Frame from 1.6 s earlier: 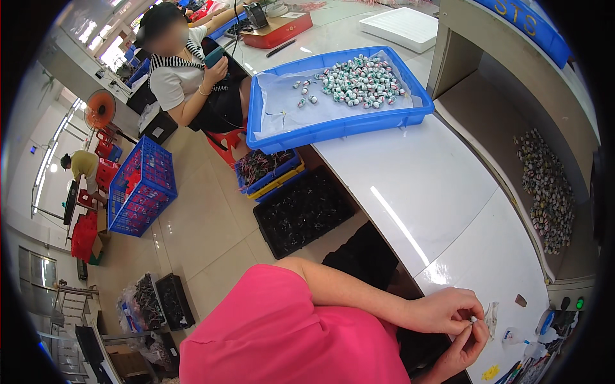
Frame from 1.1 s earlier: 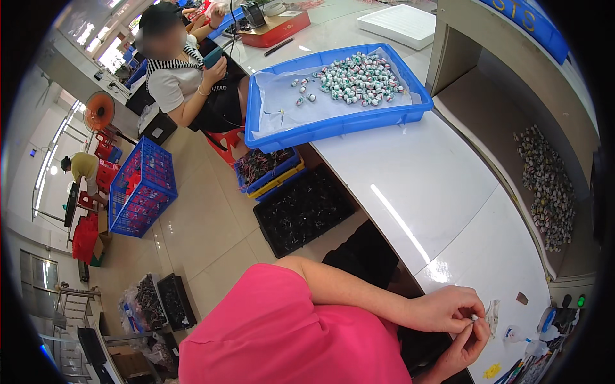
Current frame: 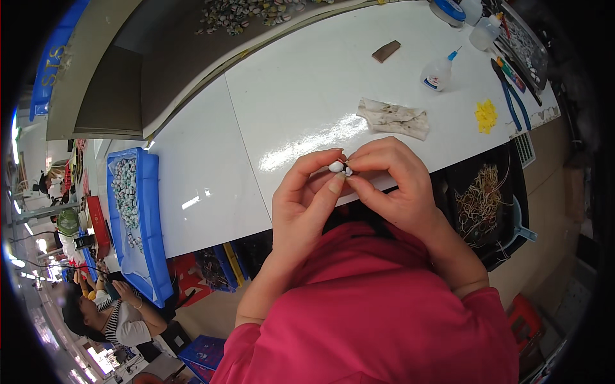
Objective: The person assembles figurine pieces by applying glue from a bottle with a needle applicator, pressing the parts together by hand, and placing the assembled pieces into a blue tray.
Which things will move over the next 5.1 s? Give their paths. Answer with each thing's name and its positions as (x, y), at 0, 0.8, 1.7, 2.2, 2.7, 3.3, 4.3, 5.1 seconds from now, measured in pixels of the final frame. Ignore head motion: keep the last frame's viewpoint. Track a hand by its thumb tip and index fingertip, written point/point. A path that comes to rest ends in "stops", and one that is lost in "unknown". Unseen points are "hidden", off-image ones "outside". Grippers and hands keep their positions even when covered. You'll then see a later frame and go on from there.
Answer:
small white and teal figurine: hidden hidden hidden hidden (283, 60) (377, 163) (378, 168) (366, 162)
left hand: (336, 182)/(336, 152) (328, 167)/(339, 146) (114, 199)/(108, 193) (261, 32)/(251, 26) (278, 69)/(277, 61) (375, 175)/(374, 149) (375, 181)/(374, 159) (355, 167)/(359, 146)
right hand: (355, 176)/(360, 165) (351, 178)/(360, 166) (372, 196)/(378, 178) (381, 177)/(387, 168) (385, 170)/(392, 157) (394, 174)/(396, 160) (400, 168)/(403, 158) (514, 124)/(515, 117)

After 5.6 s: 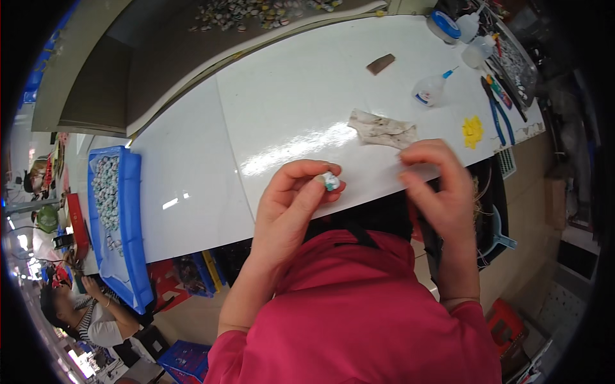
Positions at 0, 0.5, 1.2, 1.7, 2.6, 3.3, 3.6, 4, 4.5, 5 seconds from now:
glue bottle with blue needle tip: (430, 89) (430, 89) (427, 89) (429, 181) (404, 192) (407, 192) (427, 132) (413, 86) stops
left hand: (313, 182)/(320, 167) (324, 181)/(330, 166) (330, 187)/(338, 165) (326, 199)/(329, 173) (322, 202)/(325, 177) (323, 201)/(324, 177) (322, 198)/(326, 175) (317, 190)/(324, 158) (316, 181)/(308, 141) (318, 172)/(320, 139)
right hand: (406, 173)/(409, 155) (339, 190)/(346, 172) (423, 100)/(431, 79) (404, 209)/(416, 172) (381, 218)/(394, 187) (381, 217)/(395, 188) (401, 153)/(404, 131) (427, 102)/(433, 80) (350, 176)/(326, 161) (350, 186)/(333, 168)

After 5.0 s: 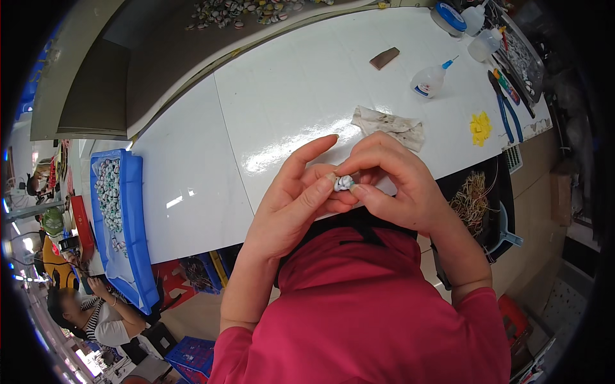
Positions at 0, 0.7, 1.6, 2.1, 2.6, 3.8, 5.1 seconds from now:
left hand: (327, 177)/(329, 139) (341, 182)/(340, 144) (339, 184)/(339, 145) (340, 189)/(343, 158) (337, 200)/(338, 165) (337, 201)/(332, 163) (78, 206)/(73, 194)
right hand: (360, 192)/(342, 173) (364, 191)/(358, 175) (363, 192)/(357, 176) (358, 191)/(351, 177) (352, 194)/(346, 181) (352, 195)/(341, 179) (346, 200)/(349, 177)

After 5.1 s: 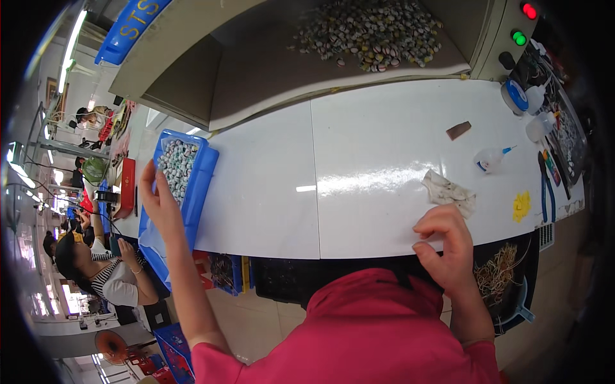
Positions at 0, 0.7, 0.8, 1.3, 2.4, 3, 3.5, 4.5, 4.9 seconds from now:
small white and teal figurine: hidden (375, 101) (389, 123) (413, 224) (407, 223) (404, 227) (400, 225) (388, 226) (377, 241)
tiny yellow piece: hidden hidden hidden hidden (415, 225) (405, 234) (413, 238) (524, 210) hidden
left hand: (155, 173)/(152, 160) (367, 99)/(368, 89) (379, 124)/(383, 113) (405, 227)/(412, 214) (403, 236)/(404, 209) (399, 231)/(405, 205) (394, 225)/(400, 205) (390, 231)/(397, 220) (377, 244)/(383, 232)
right hand: (412, 246)/(421, 229) (422, 225)/(428, 213) (423, 225)/(429, 211) (418, 235)/(425, 222) (419, 230)/(425, 220) (413, 237)/(417, 231) (414, 246)/(423, 240) (527, 215)/(532, 207) (475, 185)/(486, 161)

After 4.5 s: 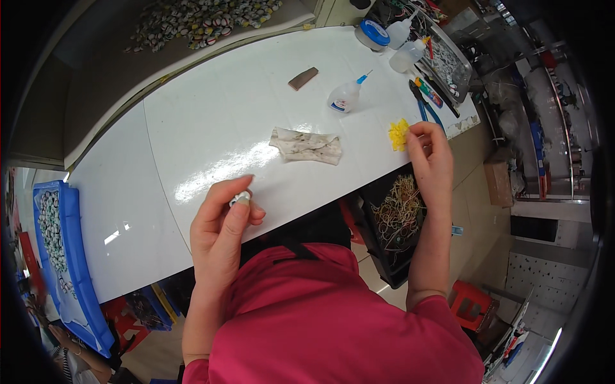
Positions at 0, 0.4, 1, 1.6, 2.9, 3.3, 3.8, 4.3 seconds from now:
small white and teal figurine: (241, 199) (236, 220) (229, 217) (227, 219) (217, 223) (224, 221) (249, 205) (254, 205)
glue bottle with blue needle tip: (344, 97) (338, 104) (351, 188) (313, 209) (300, 214) (321, 104) stops
left hand: (245, 204)/(249, 189) (238, 224)/(237, 207) (230, 226)/(227, 205) (229, 228)/(222, 209) (220, 233)/(213, 215) (226, 233)/(220, 210) (243, 218)/(241, 194) (249, 214)/(247, 196)
right hand: (412, 136)/(415, 127) (335, 120)/(343, 93) (314, 216)/(325, 179) (290, 236)/(302, 205) (284, 235)/(293, 208) (312, 120)/(320, 99) (262, 212)/(258, 196) (265, 210)/(264, 200)

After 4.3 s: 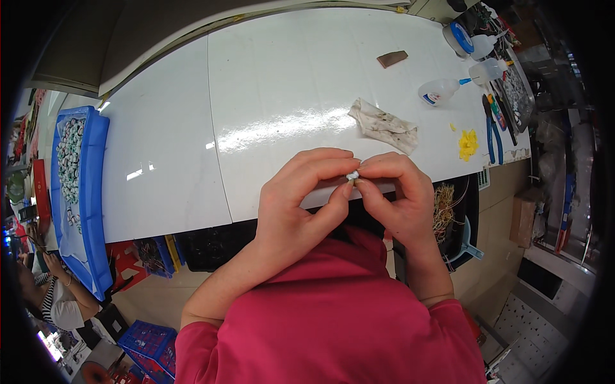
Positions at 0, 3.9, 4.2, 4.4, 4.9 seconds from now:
small white and teal figurine: (353, 176) (337, 174) stops
left hand: (344, 185)/(352, 163) (332, 193)/(327, 140) (334, 191)/(325, 140) (334, 189)/(325, 139) (331, 185)/(324, 138)

